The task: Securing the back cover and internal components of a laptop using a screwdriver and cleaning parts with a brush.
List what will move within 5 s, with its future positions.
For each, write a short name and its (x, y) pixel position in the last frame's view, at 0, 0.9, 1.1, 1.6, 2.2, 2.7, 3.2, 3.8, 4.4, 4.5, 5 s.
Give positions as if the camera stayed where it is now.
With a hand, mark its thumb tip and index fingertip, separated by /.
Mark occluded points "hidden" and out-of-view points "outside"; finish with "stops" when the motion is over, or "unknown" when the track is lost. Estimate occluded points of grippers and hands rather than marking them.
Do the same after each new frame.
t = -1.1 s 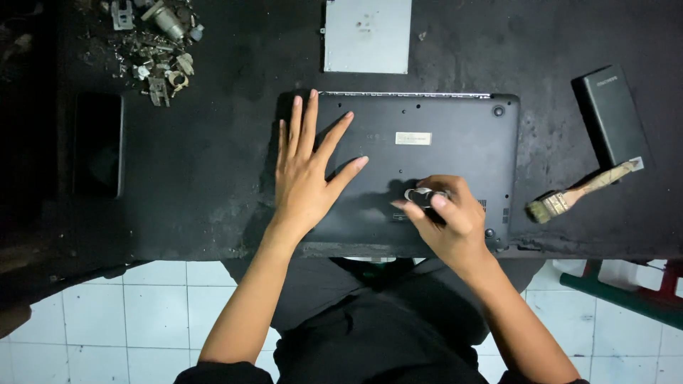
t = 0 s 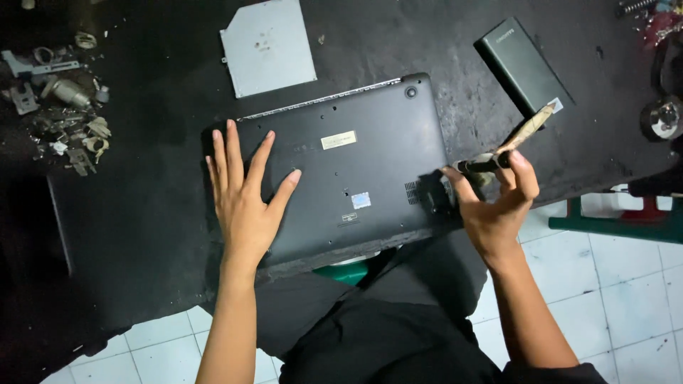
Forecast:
black and silver screwdriver: (482, 163) (495, 211) (483, 218) (476, 229) (412, 233) (355, 241) (322, 266) (253, 266) (243, 276) (239, 275) (211, 185)
left hand: (295, 172)/(271, 132) (297, 172)/(274, 132) (296, 171)/(274, 132) (297, 172)/(274, 132) (297, 173)/(273, 136) (222, 202)/(212, 188) (253, 275)/(234, 194) (238, 261)/(236, 190) (242, 261)/(222, 181) (249, 269)/(224, 180) (254, 286)/(219, 184)
right hand: (450, 174)/(507, 164) (466, 219)/(529, 216) (452, 218)/(512, 226) (444, 231)/(511, 240) (407, 238)/(430, 235) (345, 248)/(377, 229) (326, 258)/(319, 275) (260, 271)/(254, 260) (249, 279)/(236, 268) (252, 270)/(222, 290) (223, 204)/(205, 163)

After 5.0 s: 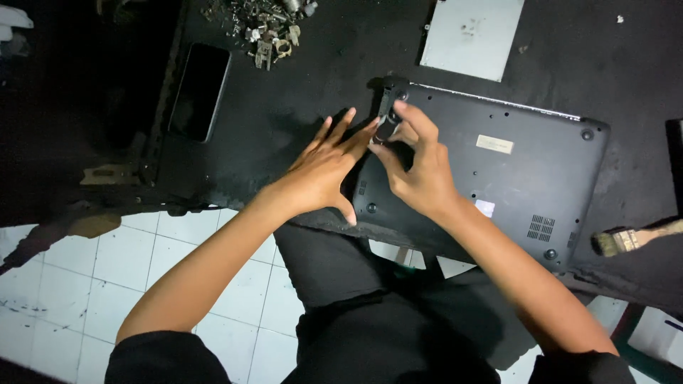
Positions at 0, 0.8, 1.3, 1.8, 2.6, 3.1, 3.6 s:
black and silver screwdriver: (387, 125) (380, 137) (427, 91) (406, 59) (490, 16) (454, 69) (443, 80)
left hand: (353, 231)/(375, 129) (357, 228)/(377, 133) (350, 229)/(383, 128) (347, 229)/(387, 134) (345, 229)/(391, 131) (343, 228)/(404, 127) (346, 226)/(408, 126)
right hand: (379, 147)/(406, 103) (372, 151)/(364, 135) (400, 111)/(420, 84) (391, 77)/(413, 30) (446, 52)/outside (434, 93)/(474, 41) (437, 90)/(456, 56)

